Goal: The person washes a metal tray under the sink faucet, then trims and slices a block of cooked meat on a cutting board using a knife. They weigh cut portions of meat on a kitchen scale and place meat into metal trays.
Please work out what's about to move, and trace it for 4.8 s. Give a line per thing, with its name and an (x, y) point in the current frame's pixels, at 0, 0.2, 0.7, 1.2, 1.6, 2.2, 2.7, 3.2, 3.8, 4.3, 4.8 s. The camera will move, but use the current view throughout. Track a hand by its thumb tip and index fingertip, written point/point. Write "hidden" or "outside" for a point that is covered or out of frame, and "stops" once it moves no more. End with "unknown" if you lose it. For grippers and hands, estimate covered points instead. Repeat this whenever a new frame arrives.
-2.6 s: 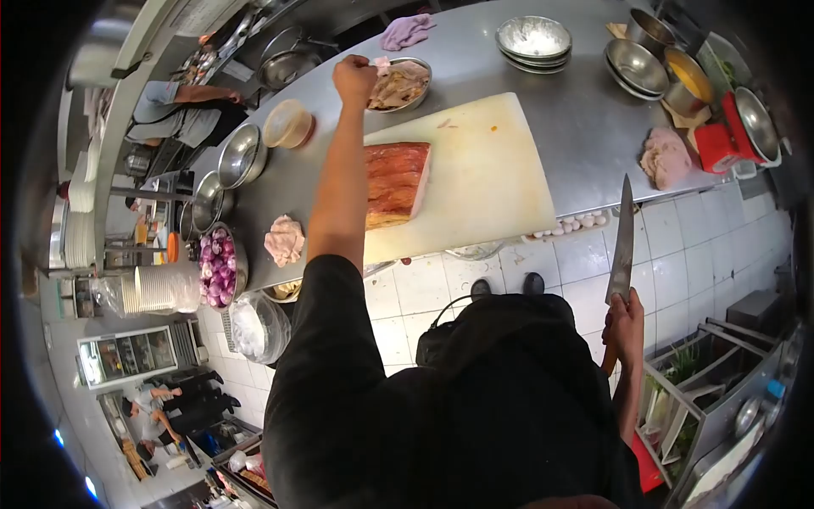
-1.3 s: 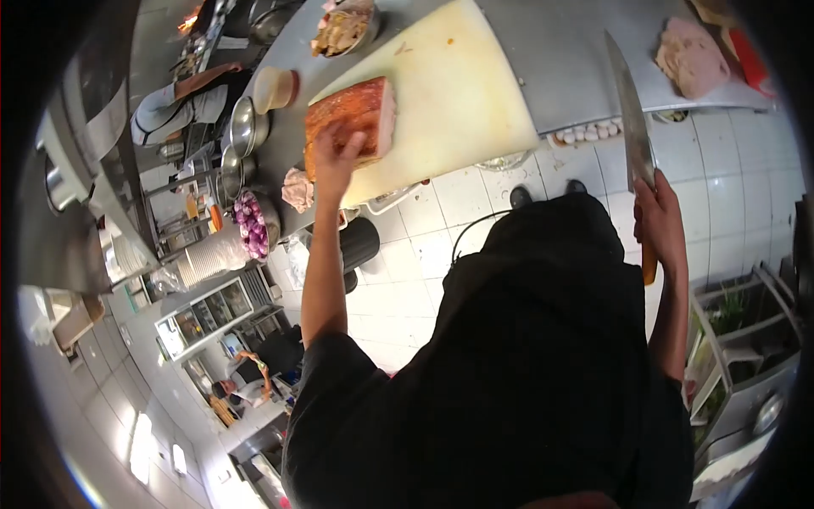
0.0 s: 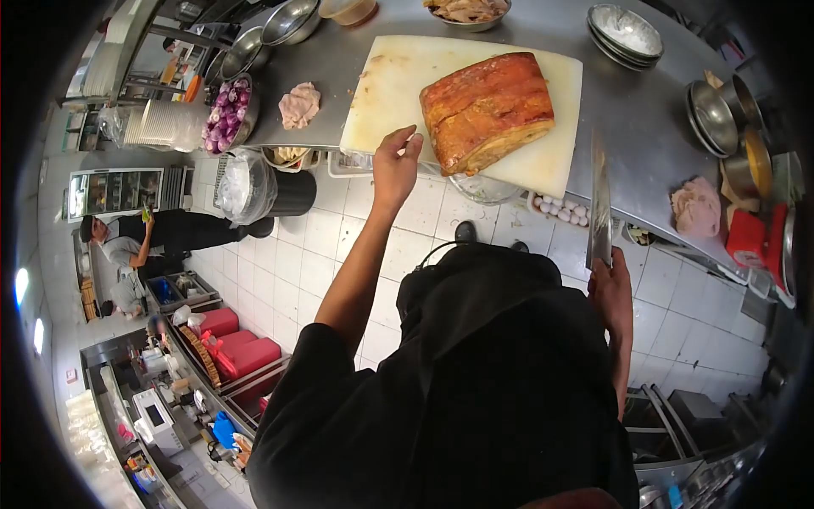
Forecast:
long knife with orange handle: (600, 229) (600, 239) (604, 231) (588, 225) (569, 175) (544, 121) (541, 113) (543, 112) (539, 105) (545, 116) (537, 102)
large block of cooked meat: (487, 112) (486, 110) (531, 114) (517, 120) (492, 117) (492, 108) stops
left hand: (424, 135)/(409, 123) (475, 165)/(438, 138) (531, 168)/(540, 151) (573, 91)/(565, 71) (498, 59)/(490, 48) (509, 75)/(500, 59) stops
right hand: (596, 255)/(596, 250) (597, 266)/(596, 260) (603, 253)/(600, 251) (578, 265)/(588, 253) (567, 229)/(579, 219) (558, 175)/(573, 140) (553, 154)/(557, 118) (555, 161)/(557, 114) (553, 152)/(550, 103) (559, 176)/(552, 125) (546, 157)/(546, 108)

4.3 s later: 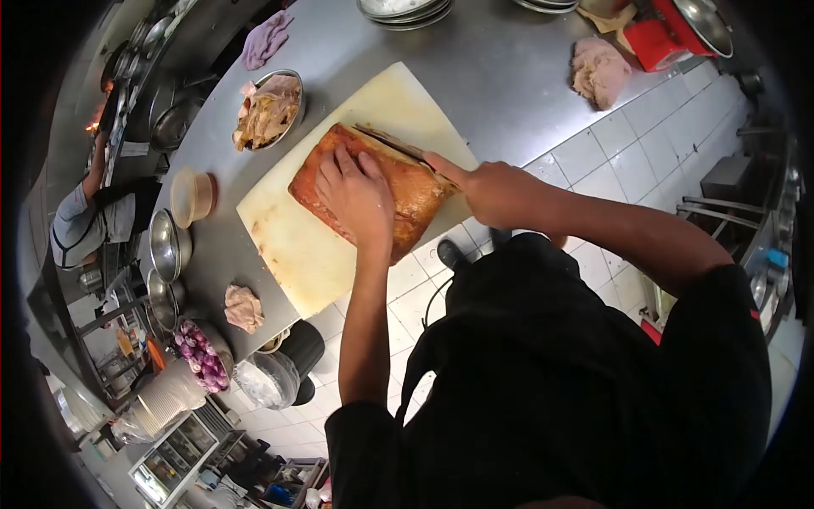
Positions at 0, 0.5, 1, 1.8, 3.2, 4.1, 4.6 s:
long knife with orange handle: (420, 155) (401, 145) (433, 145) (557, 186) (348, 296) (461, 251) (511, 165)
narrow browned meat trimming: (401, 140) (401, 140) (401, 140) (384, 87) (303, 302) (312, 264) (254, 190)
left hand: (364, 151)/(343, 142) (363, 151)/(340, 141) (360, 154)/(338, 141) (355, 102)/(349, 91) (311, 302)/(301, 296) (330, 263)/(311, 243) (265, 187)/(254, 179)
right hand: (480, 195)/(432, 156) (454, 183)/(412, 141) (489, 186)/(451, 142) (571, 207)/(561, 161) (374, 319)/(369, 300) (473, 285)/(472, 278) (519, 189)/(521, 192)

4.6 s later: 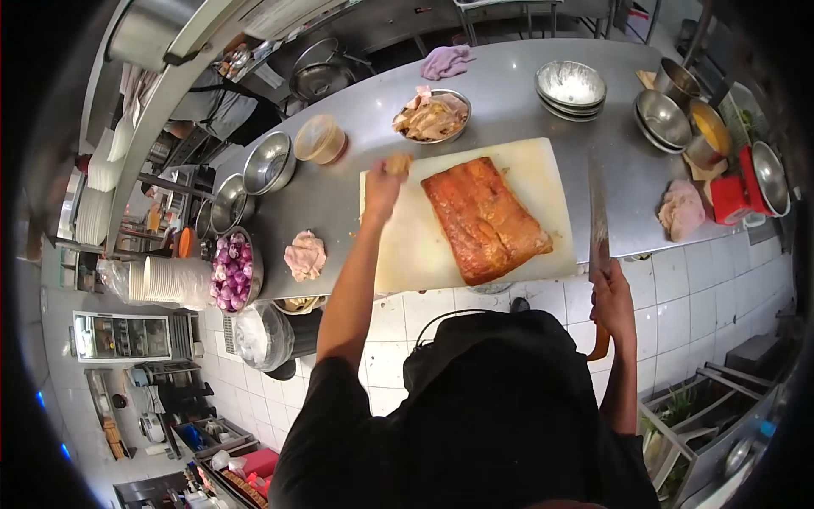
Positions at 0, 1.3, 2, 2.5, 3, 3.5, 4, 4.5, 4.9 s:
long knife with orange handle: (599, 248) (594, 265) (567, 261) (565, 264) (547, 230) (613, 224) (627, 258) (617, 245) (614, 258)
large block of cooked meat: (485, 220) (492, 222) (501, 215) stops
left hand: (402, 170)/(396, 158) (482, 271)/(533, 227) (522, 254)/(533, 223) (528, 254)/(527, 226) (529, 254)/(527, 226) (563, 239)/(571, 219) (543, 176)/(538, 172) (442, 86)/(442, 84) (461, 123)/(455, 116)
right hand: (597, 268)/(597, 272) (599, 289)/(599, 284) (588, 305)/(590, 294) (587, 313)/(587, 293) (569, 274)/(568, 262) (619, 245)/(621, 244) (629, 275)/(629, 281) (621, 266)/(618, 267) (618, 275)/(619, 278)

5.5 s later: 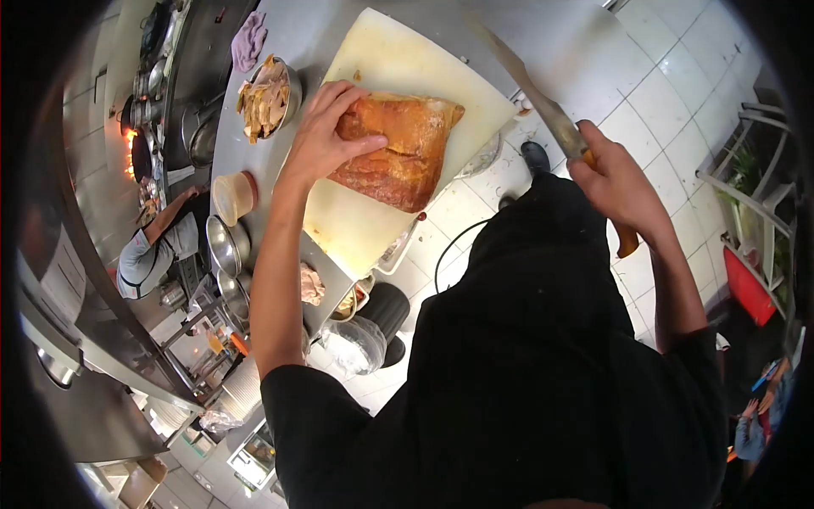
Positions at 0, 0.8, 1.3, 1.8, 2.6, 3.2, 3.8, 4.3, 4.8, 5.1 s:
long knife with orange handle: (560, 127) (507, 239) (497, 202) (394, 149) (374, 147) (371, 141) (374, 148) (375, 149) (417, 187) (409, 178)
large block of cooked meat: (392, 148) (360, 228) (352, 199) (359, 184) stops
left hand: (379, 136)/(365, 88) (418, 244)/(391, 221) (392, 189)/(372, 175) (340, 118)/(331, 113) (342, 118)/(332, 113) (349, 116)/(340, 114) stops
right hand: (577, 155)/(579, 145) (525, 279)/(536, 256) (529, 244)/(529, 212) (421, 169)/(400, 122) (394, 169)/(382, 125) (393, 161)/(379, 117) (393, 172)/(381, 125) (393, 171)/(380, 123) (438, 218)/(421, 160) (436, 208)/(414, 155)

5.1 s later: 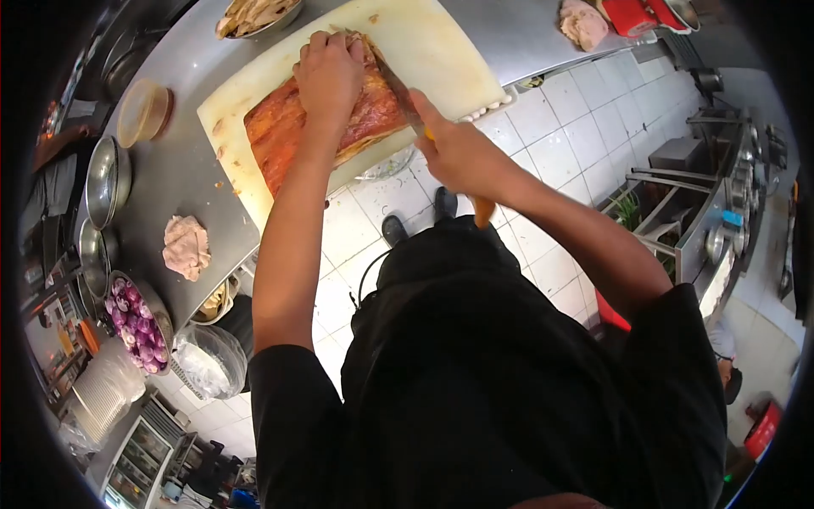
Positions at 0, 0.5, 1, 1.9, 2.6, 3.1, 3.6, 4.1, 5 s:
long knife with orange handle: (410, 109) (405, 106) (409, 108) (509, 103) (564, 131) (517, 102) (509, 80) (483, 112) (473, 131)
large block of cooked meat: (324, 117) (325, 116) (324, 111) (312, 109) (280, 102) stops
pink slice of meat: hidden (389, 67) (389, 67) (389, 67) (379, 45) (419, 85) (426, 86) (421, 91) (422, 84)
left hand: (360, 40)/(346, 37) (358, 37)/(346, 33) (356, 38)/(341, 32) (374, 121)/(377, 103) (416, 68)/(380, 50) (410, 101)/(399, 74) (400, 123)/(406, 109) (394, 134)/(402, 123) (388, 121)/(385, 112)
right hand: (427, 146)/(424, 91) (419, 164)/(416, 106) (429, 170)/(417, 106) (522, 153)/(524, 105) (571, 164)/(575, 156) (539, 146)/(546, 138) (520, 125)/(525, 108) (509, 155)/(517, 142) (494, 177)/(506, 166)

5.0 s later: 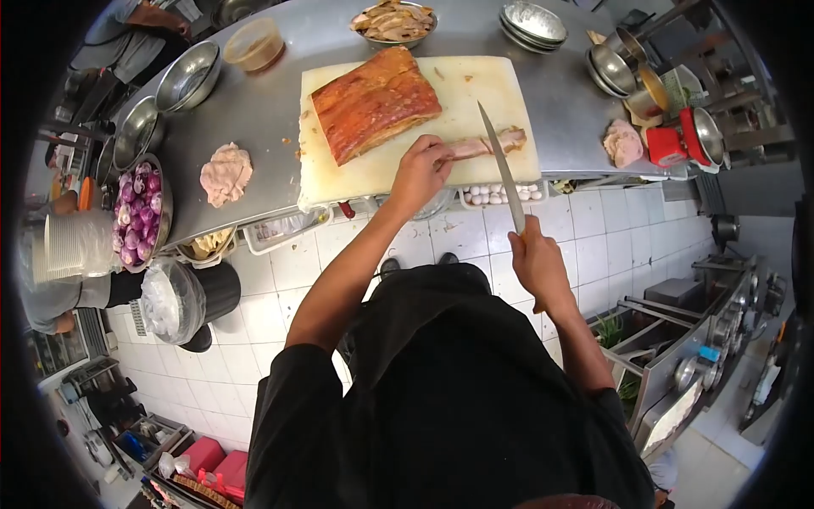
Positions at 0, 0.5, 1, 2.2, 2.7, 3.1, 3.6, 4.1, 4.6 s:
long knife with orange handle: (510, 191) (516, 162) (486, 189) (471, 199) (475, 200) (516, 180) (541, 181) (544, 128) (577, 144)
pink slice of meat: (483, 145) (483, 146) (484, 147) (482, 146) (483, 147) (488, 140) (497, 137) (472, 78) (402, 14)
left hand: (449, 159)/(451, 151) (451, 157)/(452, 148) (452, 156)/(453, 149) (449, 152)/(444, 140) (449, 160)/(447, 139) (439, 138)/(431, 131) (515, 155)/(477, 113) (490, 81)/(460, 65) (428, 26)/(378, 6)
right hand: (513, 232)/(525, 228) (511, 208)/(526, 203) (489, 220)/(501, 217) (476, 226)/(486, 230) (486, 230)/(494, 231) (534, 211)/(539, 210) (559, 208)/(556, 210) (558, 148)/(560, 155) (582, 159)/(583, 169)

